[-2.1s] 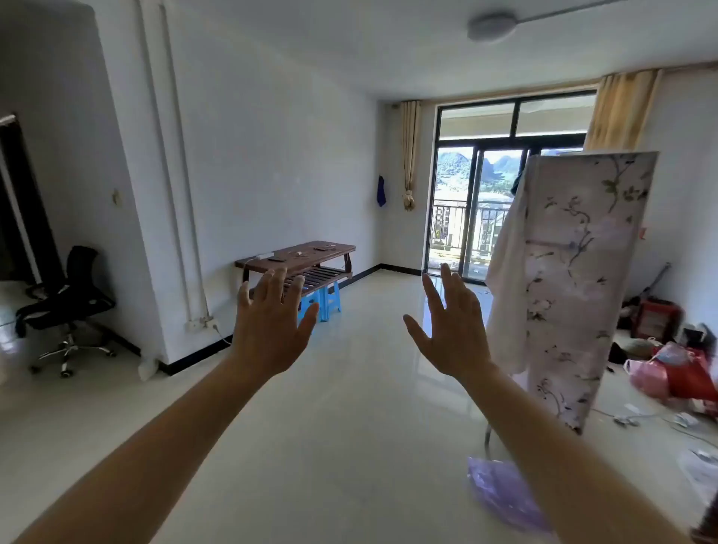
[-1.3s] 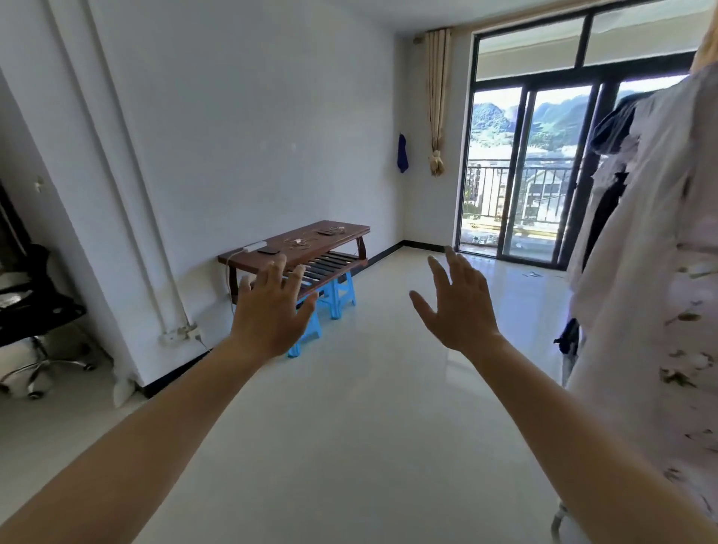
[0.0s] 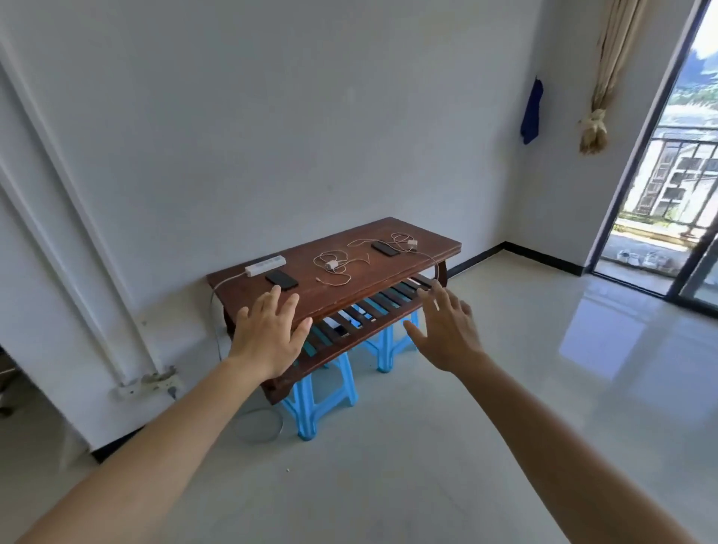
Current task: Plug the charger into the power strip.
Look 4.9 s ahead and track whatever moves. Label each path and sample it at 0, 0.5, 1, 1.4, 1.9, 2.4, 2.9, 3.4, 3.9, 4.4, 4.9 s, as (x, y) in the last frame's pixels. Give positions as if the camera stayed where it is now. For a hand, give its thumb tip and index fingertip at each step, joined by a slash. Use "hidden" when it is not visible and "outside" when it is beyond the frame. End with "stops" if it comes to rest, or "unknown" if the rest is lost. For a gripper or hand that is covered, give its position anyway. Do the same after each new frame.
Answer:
small white charger: (332, 265) (332, 265) (332, 265) (331, 263) (315, 254) (279, 254) (268, 258) stops
left hand: (305, 317)/(292, 293) (305, 246)/(292, 238) (320, 260)/(311, 256) (323, 280)/(316, 280) (298, 268)/(297, 271) (263, 273)/(253, 270) (263, 278)/(253, 271) stops
right hand: (405, 321)/(420, 292) (362, 252)/(366, 235) (351, 249)/(351, 246) (339, 264)/(330, 259) (317, 250)/(318, 254) (279, 252)/(280, 252) (272, 257)/(267, 254) (276, 256)/(270, 253) (274, 253)/(265, 254) (264, 254)/(259, 253) (268, 257)/(263, 256)

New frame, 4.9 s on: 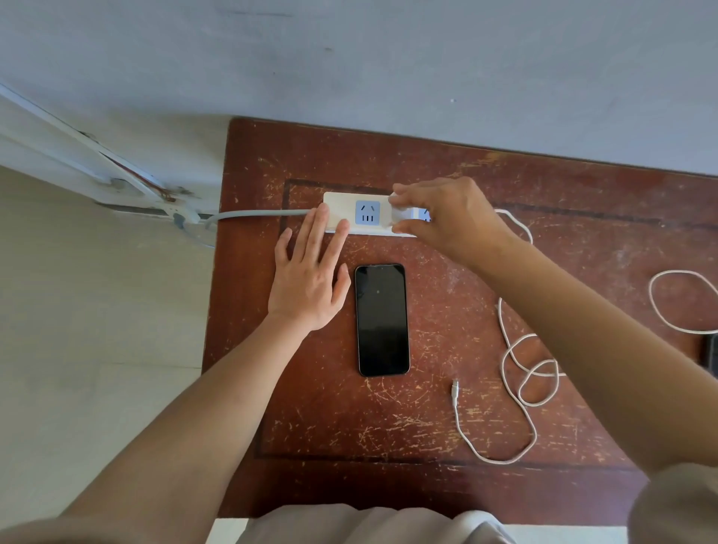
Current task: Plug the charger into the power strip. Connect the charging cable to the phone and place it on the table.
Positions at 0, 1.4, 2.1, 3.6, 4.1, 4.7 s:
black smartphone: (381, 320) (386, 322) (408, 340) (503, 337) (469, 366) (477, 404)
white charging cable: (525, 361) (525, 361) (573, 388) (634, 404) (690, 505) (685, 514)
left hand: (346, 266)/(341, 220) (402, 325)/(344, 286) (438, 342)/(392, 325) (476, 301)/(555, 267) (425, 335)/(528, 298) (419, 351)/(564, 362)
right hand: (400, 227)/(396, 195) (449, 397)/(490, 371) (496, 416)/(469, 404) outside/(651, 480) outside outside

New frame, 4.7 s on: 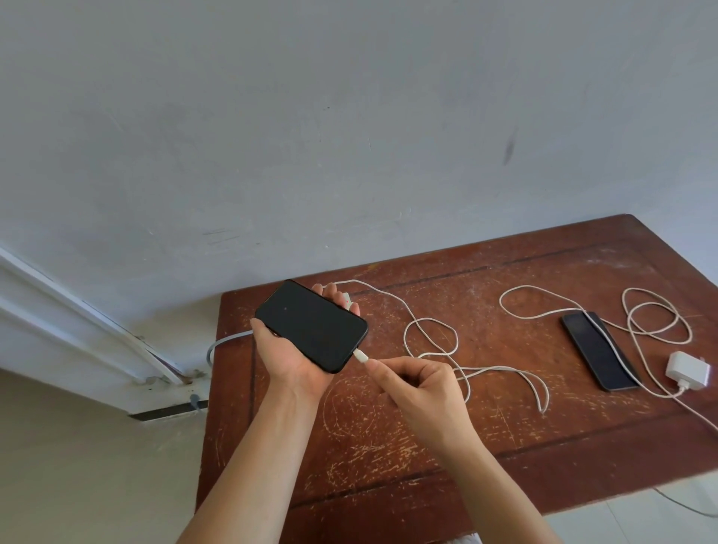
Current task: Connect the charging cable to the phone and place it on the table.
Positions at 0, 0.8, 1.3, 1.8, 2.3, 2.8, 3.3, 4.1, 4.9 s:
black smartphone: (311, 325) (317, 330) (322, 331) (329, 336) (331, 338) (331, 338) (330, 340) (335, 373) (326, 391)
left hand: (273, 302)/(323, 288) (277, 302)/(331, 295) (269, 306)/(335, 295) (271, 310)/(340, 303) (278, 308)/(338, 303) (275, 308)/(336, 302) (281, 309)/(330, 307) (316, 374)/(329, 364) (306, 391)/(318, 385)
right hand: (372, 359)/(365, 373) (376, 367)/(371, 389) (383, 362)/(369, 373) (387, 356)/(370, 379) (388, 363)/(370, 369) (389, 363)/(371, 370) (387, 365)/(371, 370) (372, 400)/(360, 407) (358, 444)/(349, 408)

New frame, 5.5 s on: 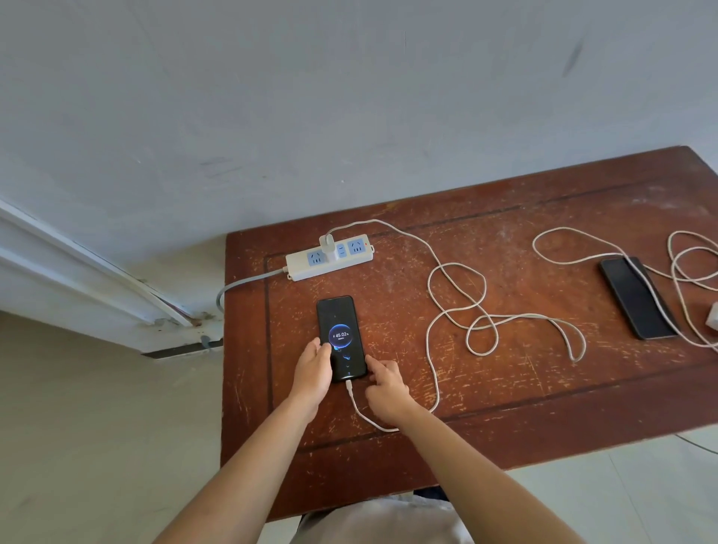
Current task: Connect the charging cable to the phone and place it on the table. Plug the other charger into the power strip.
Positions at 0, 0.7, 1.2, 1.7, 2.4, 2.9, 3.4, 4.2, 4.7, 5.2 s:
large white charger: (714, 317) (714, 317) (714, 317) (714, 317) outside (699, 247) (535, 236) (371, 234) (363, 235) (360, 234)
left hand: (326, 345)/(327, 340) (414, 338)/(407, 309) (614, 371)/(595, 331) (646, 340)/(625, 309) (624, 324)/(608, 302) (600, 335)/(570, 302) (446, 326)/(418, 294) (358, 287)/(340, 253) (348, 288)/(340, 254) (337, 291)/(326, 263)
right hand: (375, 391)/(365, 356) (517, 365)/(545, 352) (702, 426)/outside outside outside (697, 265)/(699, 228) (532, 253)/(534, 219) (384, 244)/(373, 226) (367, 246)/(353, 229) (359, 248)/(347, 232)

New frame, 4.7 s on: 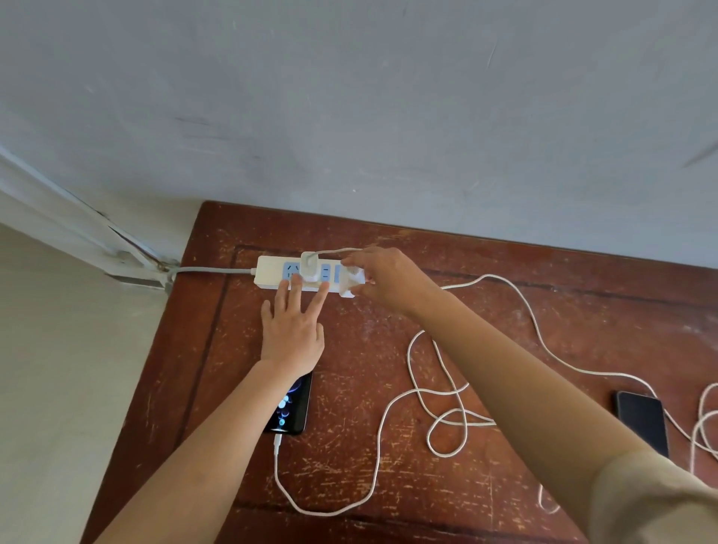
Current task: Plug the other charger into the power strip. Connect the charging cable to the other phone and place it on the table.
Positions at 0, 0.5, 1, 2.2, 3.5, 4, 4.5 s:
large white charger: (351, 278) (347, 274) (346, 278) (372, 300) stops
black smartphone with clear case: (643, 424) (643, 424) (643, 424) (643, 424) (584, 483) (594, 448) (535, 451)
white charging cable: (632, 378) (632, 378) (632, 378) (632, 378) (663, 416) outside outside
left hand: (318, 321)/(322, 279) (304, 321)/(302, 283) (306, 322)/(303, 284) (561, 469)/(549, 429) (692, 472)/(631, 477) (708, 437)/(655, 452) (580, 414)/(573, 436)
right hand: (353, 288)/(344, 259) (343, 287)/(336, 259) (340, 290)/(337, 260) (633, 499)/(684, 495) outside outside outside

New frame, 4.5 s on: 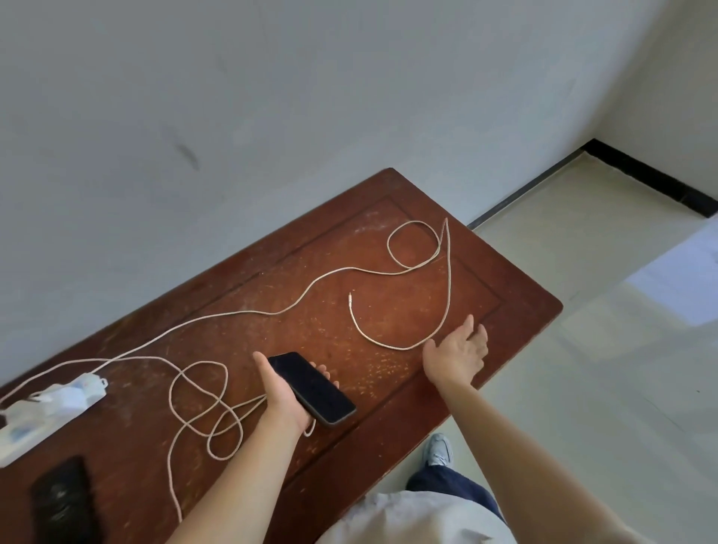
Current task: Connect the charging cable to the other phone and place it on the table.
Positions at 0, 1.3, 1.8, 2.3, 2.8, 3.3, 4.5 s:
black smartphone with clear case: (311, 388) (282, 280) (280, 278) (285, 280) (294, 284) (301, 280) (316, 296)
white charging cable: (409, 267) (376, 260) (381, 263) stops
left hand: (255, 349)/(303, 359) (222, 270)/(268, 238) (217, 254)/(276, 237) (216, 255)/(285, 245) (225, 251)/(295, 240) (222, 246)/(301, 234) (247, 270)/(311, 259)
right hand: (431, 340)/(471, 321) (347, 299)/(332, 308) (350, 311)/(342, 313) (354, 309)/(344, 323) (352, 311)/(342, 329) (380, 281)/(356, 308) (374, 304)/(361, 311)

